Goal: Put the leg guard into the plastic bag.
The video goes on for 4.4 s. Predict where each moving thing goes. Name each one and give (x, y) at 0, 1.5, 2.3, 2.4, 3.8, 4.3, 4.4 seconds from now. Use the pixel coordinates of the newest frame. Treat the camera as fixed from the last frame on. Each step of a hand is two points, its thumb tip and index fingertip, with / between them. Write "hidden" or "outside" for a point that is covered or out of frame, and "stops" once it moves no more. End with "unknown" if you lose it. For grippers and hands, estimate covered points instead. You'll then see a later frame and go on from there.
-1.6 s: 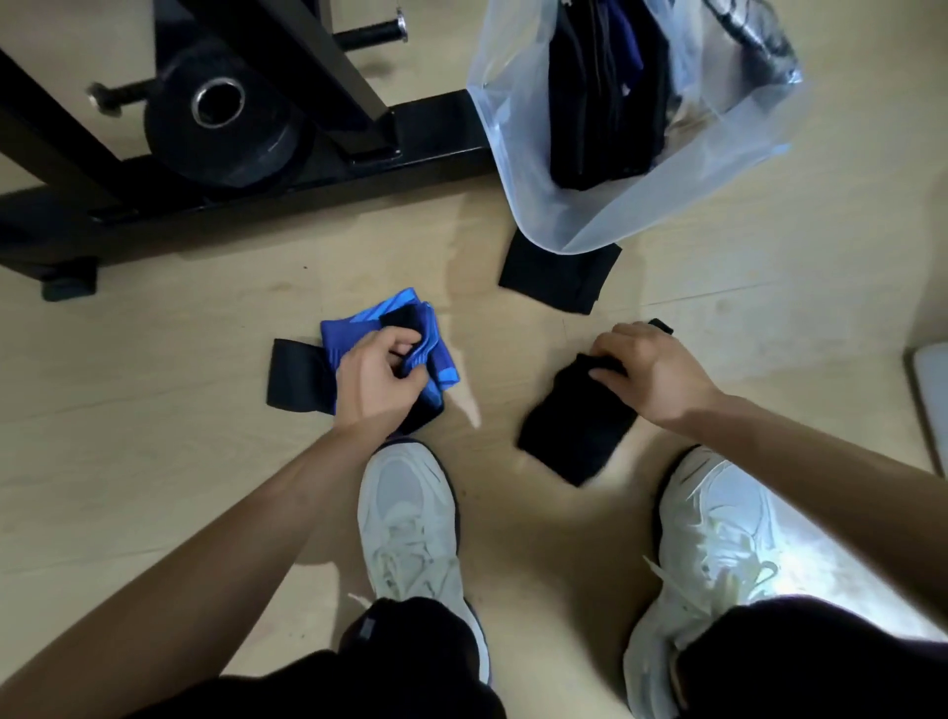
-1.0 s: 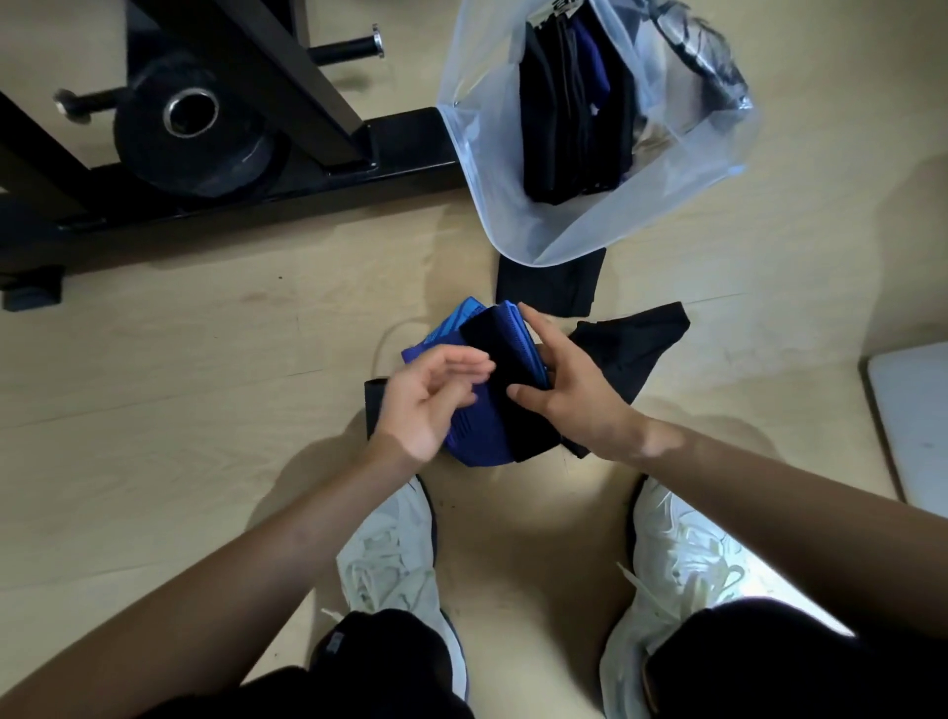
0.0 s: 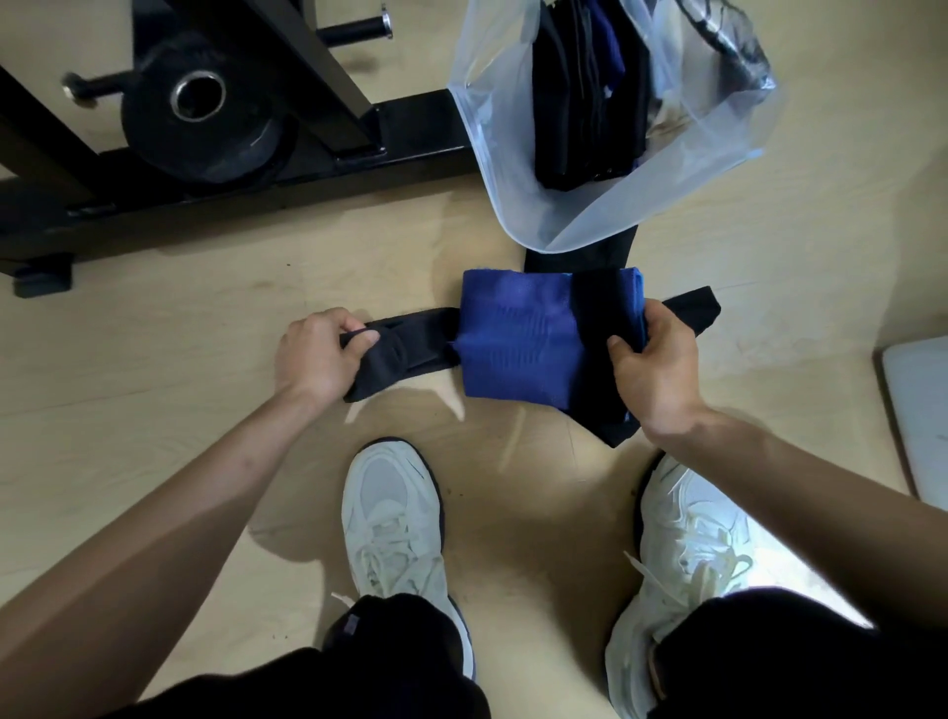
black padded neck brace: (412, 347) (528, 347) (517, 363) (516, 403) (540, 434) (530, 416) (532, 416)
blue knitted leg guard: (545, 338) (587, 327) stops
left hand: (366, 330)/(357, 334) (430, 397)/(406, 391) (394, 316)/(416, 319) (411, 323)/(420, 334) (567, 405)/(565, 369) (543, 339)/(525, 352) (529, 331)/(512, 349)
right hand: (625, 343)/(616, 324) (651, 284)/(647, 297) (650, 315)/(639, 310) (637, 320)/(626, 320) (553, 386)/(556, 363) (538, 405)/(543, 374) (538, 401)/(542, 366)

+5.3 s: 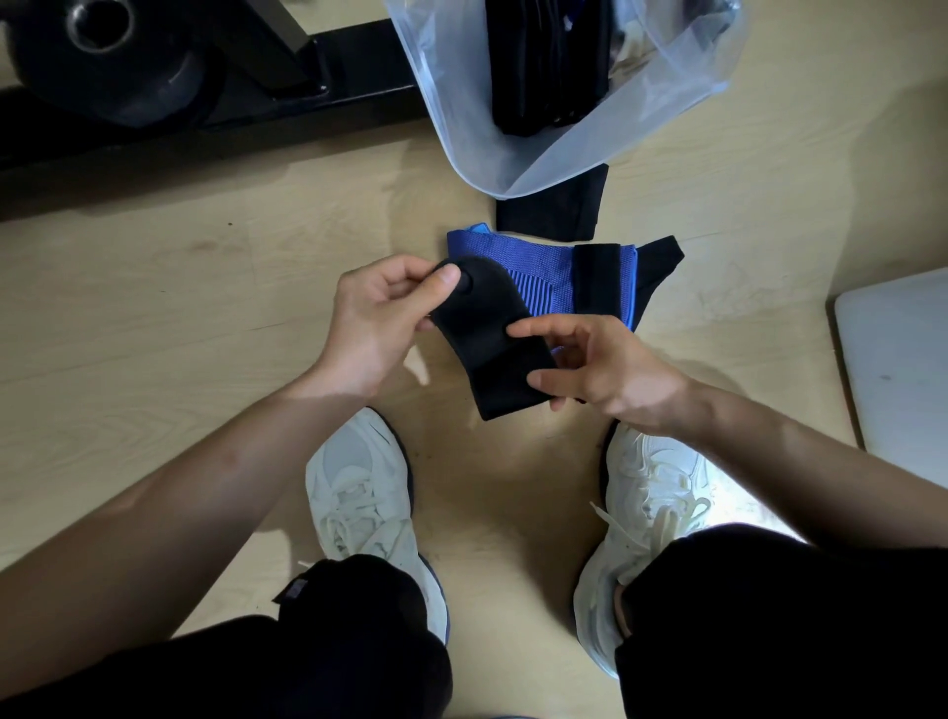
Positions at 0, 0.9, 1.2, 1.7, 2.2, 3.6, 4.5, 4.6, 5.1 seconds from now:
black padded neck brace: (493, 344) (525, 348) (517, 335) (579, 126) (517, 13) stops
blue knitted leg guard: (542, 285) (542, 285) (542, 285) (542, 285) (542, 285) (541, 292) (555, 322) (556, 303) (515, 326)
left hand: (451, 271)/(450, 284) (498, 324)/(489, 302) (500, 307)/(504, 291) (463, 140)/(442, 83) (458, 92)/outside (476, 276)/(467, 252) (470, 319)/(444, 318) (451, 321)/(428, 321) (453, 306)/(426, 295)
right hand: (528, 377)/(509, 333) (539, 357)/(542, 310) (545, 342)/(516, 275) (606, 152)/(579, 39) (530, 21)/outside (601, 246)/(591, 227) (622, 247)/(630, 252) (640, 229)/(650, 234) (601, 315)/(621, 228)

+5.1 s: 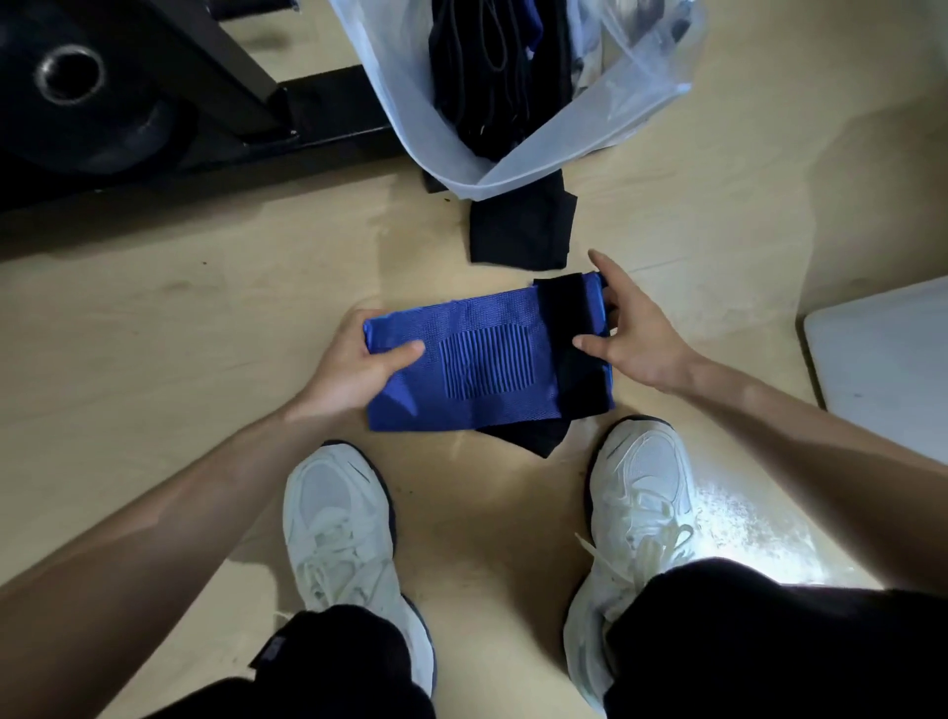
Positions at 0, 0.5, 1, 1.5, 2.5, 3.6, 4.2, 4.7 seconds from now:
blue knitted leg guard: (489, 359) (491, 368) (483, 380) (494, 404) (481, 371) (505, 374) (594, 120) (481, 4)
left hand: (428, 340)/(402, 328) (419, 356)/(412, 344) (481, 356)/(478, 344) (481, 365)/(492, 351) (460, 387)/(443, 316) (506, 398)/(483, 305) (428, 160)/(402, 72) (407, 29)/outside
right hand: (576, 343)/(592, 257) (562, 350)/(563, 319) (497, 383)/(496, 345) (496, 385)/(507, 349) (520, 395)/(521, 317) (519, 374)/(524, 296) (641, 144)/outside (497, 0)/outside

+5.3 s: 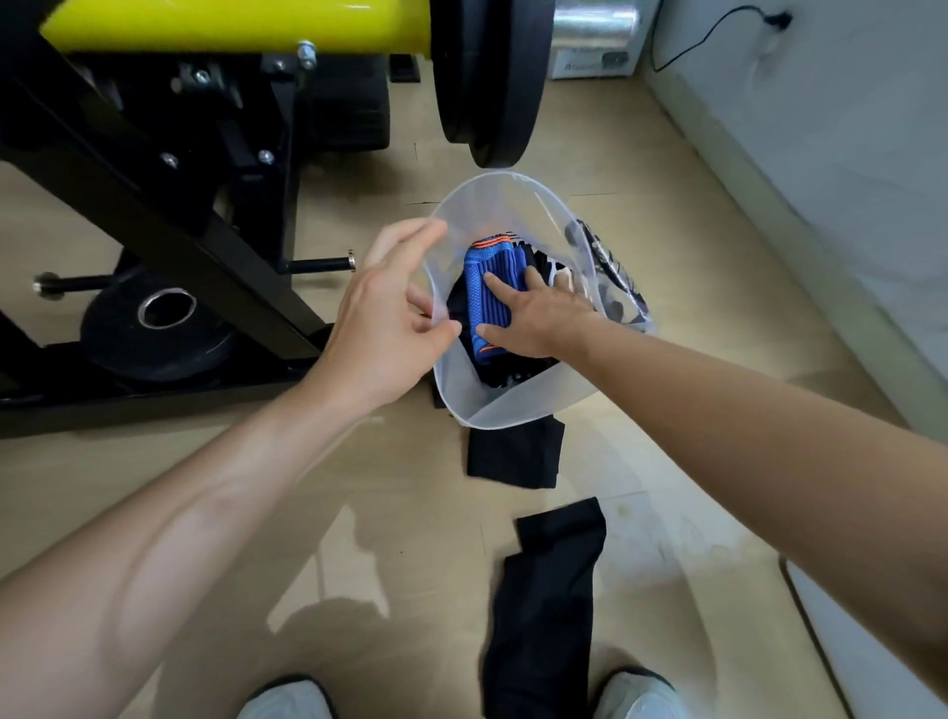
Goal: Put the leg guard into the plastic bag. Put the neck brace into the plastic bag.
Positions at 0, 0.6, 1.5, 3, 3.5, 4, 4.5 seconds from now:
blue knitted leg guard: (498, 297) (497, 329) stops
black fabric leg sleeve: (545, 611) (543, 629) (497, 626) (481, 598) (492, 599) (485, 644) (500, 631)
left hand: (453, 322)/(444, 226) (439, 526)/(440, 491) (499, 634)/(507, 593) (465, 579)/(462, 584) (469, 599)/(484, 576) (460, 640)/(472, 590) (461, 619)/(456, 561)
right hand: (481, 323)/(491, 269) (564, 531)/(561, 516) (512, 632)/(493, 572) (512, 575)/(499, 571) (484, 625)/(490, 568) (521, 616)/(504, 586) (542, 606)/(527, 572)

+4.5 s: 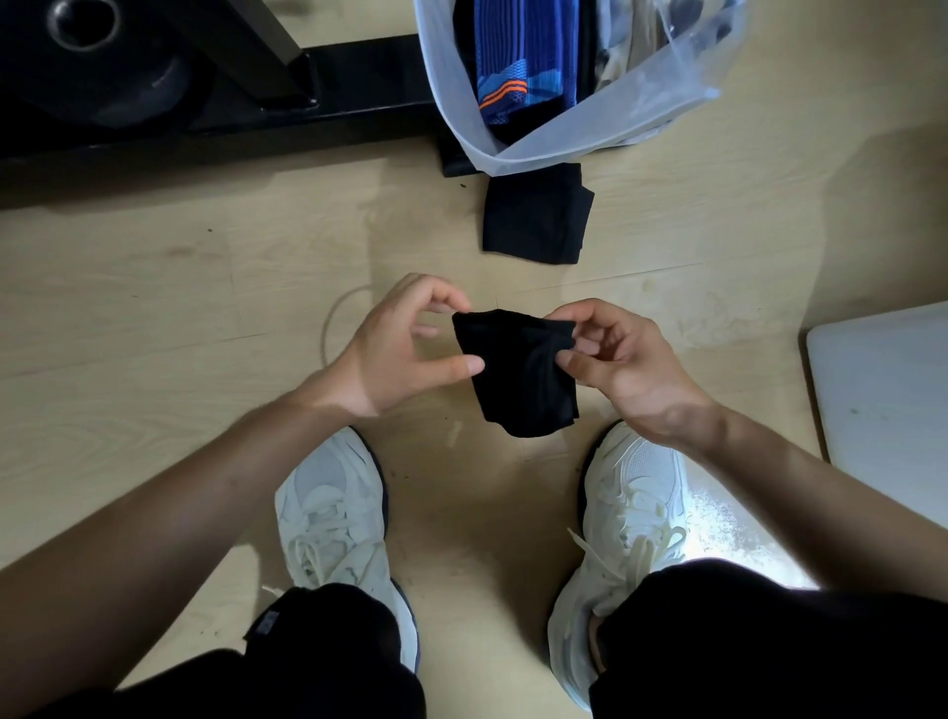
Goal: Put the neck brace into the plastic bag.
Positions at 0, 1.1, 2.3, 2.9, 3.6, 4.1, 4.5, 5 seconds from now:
black fabric leg sleeve: (520, 371) (519, 357) (587, 222) (503, 7) (511, 28) (503, 36) stops
black fabric leg sleeve: (536, 216) (536, 216) (536, 216) (536, 216) (536, 216) (536, 216) (530, 218) (536, 253)
left hand: (480, 362)/(475, 313) (469, 338)/(460, 340) (491, 243)/(522, 207) (451, 50)/outside (443, 77)/outside (457, 131)/(432, 15) (450, 287)/(462, 239) (475, 318)/(483, 286)
right hand: (560, 358)/(548, 327) (541, 376)/(546, 293) (599, 237)/(613, 132) (524, 15)/outside (483, 71)/(477, 20) (572, 105)/(566, 126) (549, 245)/(577, 189) (566, 262)/(576, 238)

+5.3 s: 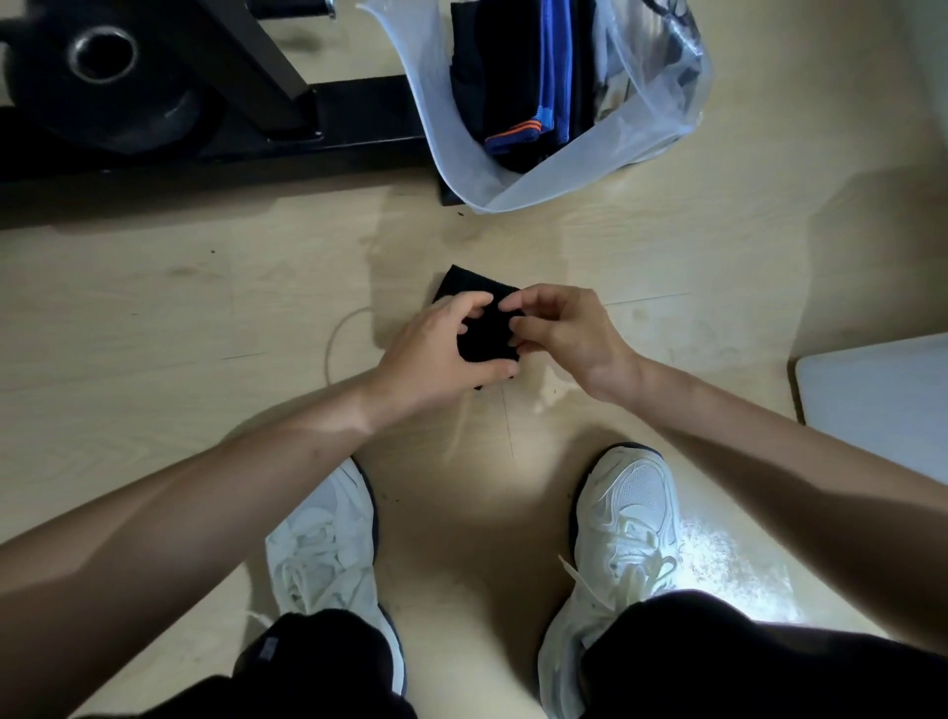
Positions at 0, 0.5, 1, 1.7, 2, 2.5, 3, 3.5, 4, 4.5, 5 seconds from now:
black fabric leg sleeve: (486, 319) (475, 320) (437, 337) (494, 360) (496, 361) (489, 366) (496, 382) (486, 403) (495, 378) (518, 377) (534, 279)
left hand: (513, 361)/(492, 297) (432, 270)/(446, 256) (349, 276)/(363, 266) (457, 370)/(476, 331) (473, 388)/(497, 335) (458, 350)/(465, 329) (469, 367)/(473, 328) (462, 363)/(450, 355) (475, 371)/(469, 342) (490, 382)/(509, 359) (513, 332)/(537, 269)
right hand: (517, 328)/(505, 312) (500, 343)/(495, 321) (521, 395)/(522, 384) (519, 357)/(513, 336) (515, 354)/(502, 337) (516, 371)/(505, 351) (513, 382)/(512, 362) (528, 409)/(499, 363) (523, 397)/(509, 338) (521, 379)/(520, 342) (555, 284)/(577, 231)

